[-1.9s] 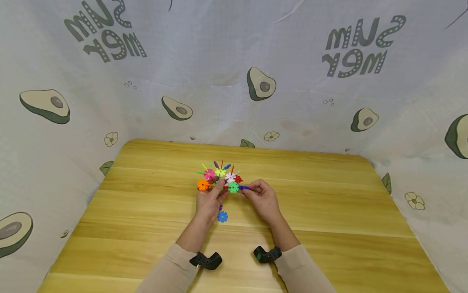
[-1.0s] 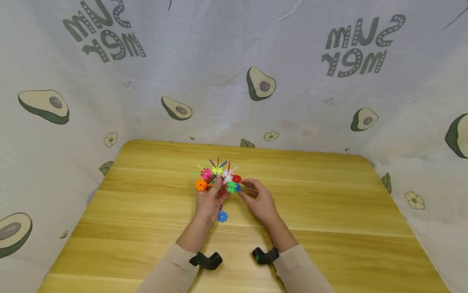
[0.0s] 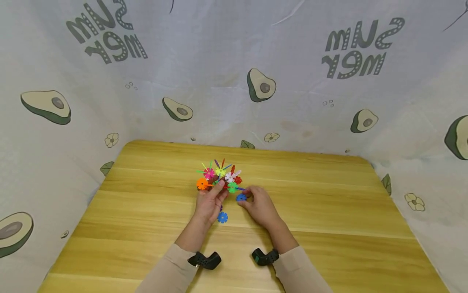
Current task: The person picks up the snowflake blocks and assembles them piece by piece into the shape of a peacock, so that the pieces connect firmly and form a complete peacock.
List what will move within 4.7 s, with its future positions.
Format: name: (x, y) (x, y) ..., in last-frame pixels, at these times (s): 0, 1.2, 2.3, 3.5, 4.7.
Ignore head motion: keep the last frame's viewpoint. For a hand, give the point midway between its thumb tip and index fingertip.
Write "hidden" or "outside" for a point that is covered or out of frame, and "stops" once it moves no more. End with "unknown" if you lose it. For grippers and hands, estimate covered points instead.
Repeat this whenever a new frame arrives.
large multicolored snowflake block assembly: (221, 177) (222, 180) (218, 180) (236, 213) (235, 223)
blue snowflake block: (241, 198) (242, 194) (225, 202) (229, 235) (223, 244)
left hand: (230, 179) (232, 182) (219, 176) (244, 202) (249, 209)

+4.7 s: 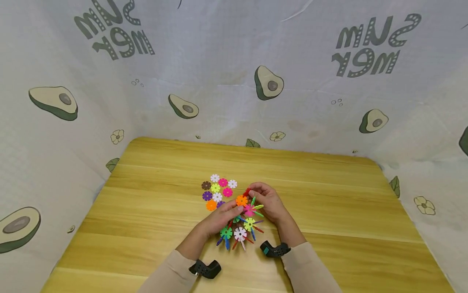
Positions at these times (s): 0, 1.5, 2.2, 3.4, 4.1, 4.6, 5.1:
large multicolored snowflake block assembly: (240, 222) (230, 211) (236, 217) stops
blue snowflake block: (227, 243) (222, 235) (226, 240) stops
red snowflake block: (247, 193) (227, 181) (236, 188) stops
pink snowflake block: (227, 192) (248, 190) (245, 192) stops
left hand: (255, 209) (239, 197) (247, 203) stops

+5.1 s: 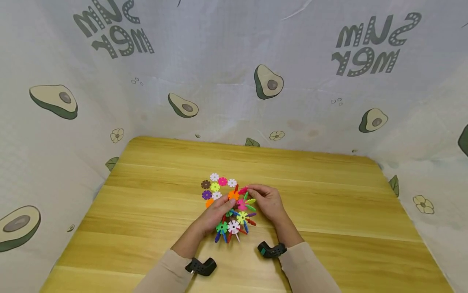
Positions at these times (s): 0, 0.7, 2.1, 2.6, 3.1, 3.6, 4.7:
large multicolored snowflake block assembly: (235, 216) (236, 218) (261, 195) (281, 195) stops
red snowflake block: (236, 188) (237, 190) (251, 172) (275, 172) stops
pink snowflake block: (243, 190) (242, 195) (257, 173) (280, 174) stops
purple snowflake block: hidden hidden (223, 206) (223, 206) (221, 205) (222, 195) (227, 194)
blue snowflake block: hidden hidden (228, 215) (228, 215) (228, 215) (232, 199) (234, 196)
left hand: (246, 199) (247, 203) (233, 190) (229, 202) (230, 205) (227, 195) (232, 195)
right hand: (256, 190) (254, 194) (277, 178) (293, 175) (234, 217) (239, 203) (240, 198)

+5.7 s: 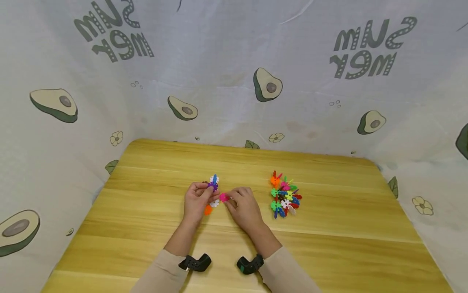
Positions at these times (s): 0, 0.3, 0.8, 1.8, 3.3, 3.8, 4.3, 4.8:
purple snowflake block: (214, 186) (215, 187) (220, 191) (220, 190) (216, 187) (218, 187) (218, 189) (201, 181)
blue snowflake block: (215, 178) (215, 180) (221, 183) (220, 182) (208, 188) (210, 191) (212, 194) (194, 184)
pink snowflake block: (224, 197) (225, 197) (229, 189) (228, 192) (216, 179) (215, 180) (214, 183) (195, 176)
white snowflake block: hidden hidden hidden hidden (226, 191) (224, 193) (225, 193) (208, 182)
left hand: (218, 188) (220, 189) (223, 191) (223, 192) (223, 188) (223, 191) (226, 194) (212, 180)
right hand: (232, 199) (233, 198) (238, 193) (236, 195) (237, 194) (235, 197) (235, 196) (222, 205)

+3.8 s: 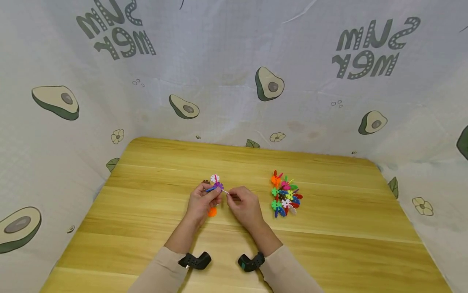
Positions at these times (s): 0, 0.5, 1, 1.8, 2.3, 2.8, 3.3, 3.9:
purple snowflake block: (219, 186) (219, 188) (203, 180) (208, 186) hidden hidden hidden hidden
blue snowflake block: (211, 190) (212, 193) (194, 182) (201, 192) (207, 194) (209, 194) (210, 196) hidden
pink snowflake block: (216, 179) (215, 182) (196, 175) (202, 187) (209, 188) (211, 188) (213, 191) (220, 198)
white snowflake block: (225, 192) (226, 192) (209, 181) (215, 183) (219, 185) (221, 186) (222, 186) (225, 184)
white snowflake block: (215, 201) (215, 202) (214, 202) (224, 197) (225, 192) (228, 191) (228, 191) (232, 189)
left hand: (224, 190) (227, 193) (213, 179) (222, 186) (227, 186) (229, 187) (230, 188) (229, 184)
right hand: (236, 196) (236, 195) (223, 204) (230, 199) (233, 196) (234, 195) (234, 195) (238, 191)

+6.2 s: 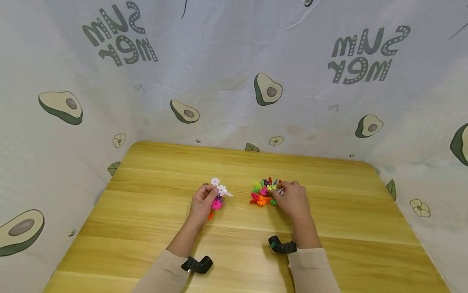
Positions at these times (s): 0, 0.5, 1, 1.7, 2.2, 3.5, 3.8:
large multicolored snowflake block assembly: (267, 192) (268, 195) (268, 194) (260, 184) (246, 186) stops
pink snowflake block: (216, 204) (217, 204) (217, 204) (219, 203) (221, 205) (225, 204) (226, 206)
right hand: (285, 191) (284, 188) (282, 191) (274, 182) (259, 184) (258, 186) (256, 189)

